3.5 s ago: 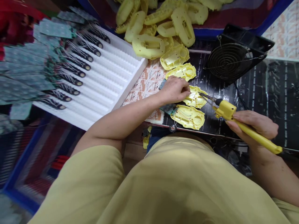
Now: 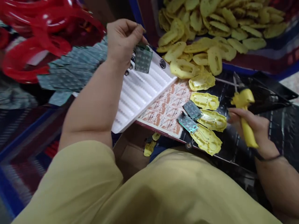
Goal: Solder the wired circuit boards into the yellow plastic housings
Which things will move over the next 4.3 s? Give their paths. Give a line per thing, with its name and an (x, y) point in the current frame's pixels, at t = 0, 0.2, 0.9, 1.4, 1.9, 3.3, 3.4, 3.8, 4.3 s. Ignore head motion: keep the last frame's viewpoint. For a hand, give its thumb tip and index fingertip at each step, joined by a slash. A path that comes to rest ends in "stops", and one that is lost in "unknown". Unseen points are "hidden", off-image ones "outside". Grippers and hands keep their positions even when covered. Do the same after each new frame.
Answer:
yellow soldering gun: hidden (223, 99) (270, 144) (263, 152) (246, 146) (246, 144) (251, 146) (253, 146) (256, 145)
wired green circuit board: (143, 59) (174, 88) (191, 105) (190, 102) (189, 98) (188, 99) (188, 98) (189, 98) hidden
left hand: (150, 26)/(150, 39) (189, 72)/(186, 76) (209, 108)/(211, 109) (208, 109)/(207, 110) stops

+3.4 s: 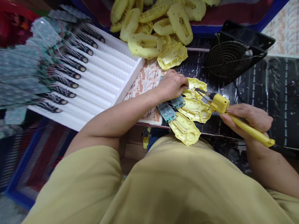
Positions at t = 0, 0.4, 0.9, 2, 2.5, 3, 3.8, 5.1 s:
yellow soldering gun: (229, 114) (231, 114) (234, 112) (230, 109) (236, 109) (242, 108) (250, 114) (247, 113)
yellow plastic housing: (193, 88) (193, 88) (193, 88) (193, 88) (193, 88) (193, 89) (186, 87) hidden
wired green circuit board: (178, 101) (178, 101) (178, 101) (178, 101) (178, 101) (178, 101) (180, 108) hidden
wired green circuit board: (162, 80) (162, 80) hidden hidden (163, 81) (166, 89) (173, 102) hidden
left hand: (183, 87)/(187, 90) (184, 87)/(187, 90) (185, 88)/(187, 90) (185, 85)/(187, 86) (185, 86)/(188, 87) (185, 87)/(188, 81) (168, 120)/(176, 97) (160, 82)/(163, 66)
right hand: (216, 114)/(224, 116) (219, 114)/(225, 110) (221, 111)/(228, 107) (216, 110)/(226, 110) unknown

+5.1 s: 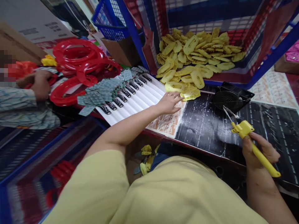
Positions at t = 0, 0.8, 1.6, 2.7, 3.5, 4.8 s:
yellow soldering gun: (249, 140) (243, 135) (232, 136) (226, 140) (233, 143) (232, 142)
yellow plastic housing: (190, 93) (192, 126) (211, 134) (202, 141) stops
yellow plastic housing: (174, 87) (171, 100) (184, 89) (192, 126) stops
yellow plastic housing: (197, 78) (197, 78) (197, 78) (203, 103) (194, 94) (194, 98)
yellow plastic housing: hidden hidden (170, 96) (174, 99) (174, 99) (177, 104)
left hand: (179, 108)/(183, 99) (190, 116)/(191, 109) (187, 88)/(187, 84) (190, 107)/(204, 102) (199, 107)/(199, 104) (167, 102)/(175, 100)
right hand: (242, 136)/(246, 135) (227, 138)/(227, 129) (214, 145)/(218, 138) (208, 151)/(211, 140) (213, 147)/(218, 140) (215, 145)/(218, 138)

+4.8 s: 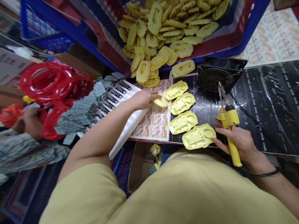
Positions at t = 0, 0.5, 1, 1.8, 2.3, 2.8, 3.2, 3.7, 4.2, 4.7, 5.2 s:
yellow soldering gun: (230, 130) (231, 130) (233, 130) (234, 128) (236, 130) (236, 130) (236, 129) (224, 132) (212, 125) (215, 129) (212, 125)
yellow plastic housing: (199, 137) (198, 137) (198, 137) (198, 137) (198, 137) (198, 137) (198, 137) (199, 137) (193, 131) (190, 134) (190, 132)
yellow plastic housing: (183, 123) (183, 123) (183, 123) (183, 123) (183, 123) (183, 123) (183, 123) (183, 123) (183, 113) stops
yellow plastic housing: (183, 103) (183, 103) (183, 103) (183, 103) (183, 103) (183, 103) (183, 103) (183, 103) (181, 95) stops
yellow plastic housing: (176, 90) (176, 90) (176, 90) (176, 90) (176, 90) (176, 90) (176, 90) (171, 96) (168, 91) stops
yellow plastic housing: (160, 101) (168, 72) (173, 75) stops
yellow plastic housing: (183, 68) (183, 68) (187, 64) (193, 57) (197, 60) (191, 52) (184, 57) (170, 68) stops
left hand: (151, 102)/(160, 95) (167, 73)/(171, 76) unknown
right hand: (212, 136)/(213, 130) (213, 135)/(214, 130) (215, 133)/(214, 130) (216, 132)/(215, 128) (218, 132)/(217, 126) (218, 132)/(218, 127) (217, 132)/(218, 129) (208, 143)/(209, 135) (202, 136)/(199, 128) (204, 127)/(200, 124) (201, 129)/(197, 122)

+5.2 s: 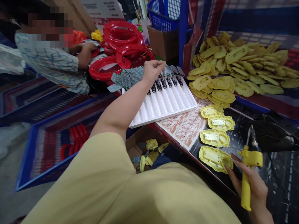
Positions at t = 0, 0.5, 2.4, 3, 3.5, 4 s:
yellow soldering gun: (249, 169) (238, 164) outside (264, 217) outside outside
wired brown-backed circuit board: (160, 70) (190, 131) hidden hidden hidden hidden
left hand: (167, 64)/(168, 68) (211, 126)/(212, 125) (213, 152)/(213, 153) stops
right hand: (227, 163)/(235, 156) (219, 166)/(223, 160) (269, 220)/(289, 213) (258, 217)/(258, 216) unknown

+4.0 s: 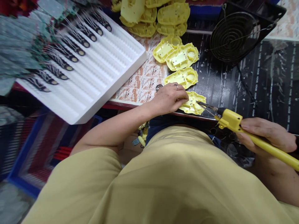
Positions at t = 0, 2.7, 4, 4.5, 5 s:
yellow soldering gun: (243, 130) (227, 81) (242, 109) (230, 108) (241, 108)
left hand: (184, 98)/(185, 101) outside (184, 83)/(187, 85) stops
right hand: (232, 132)/(234, 128) (211, 92)/(208, 78) (230, 108)/(245, 92) (218, 108)/(225, 111) (226, 109)/(232, 108)

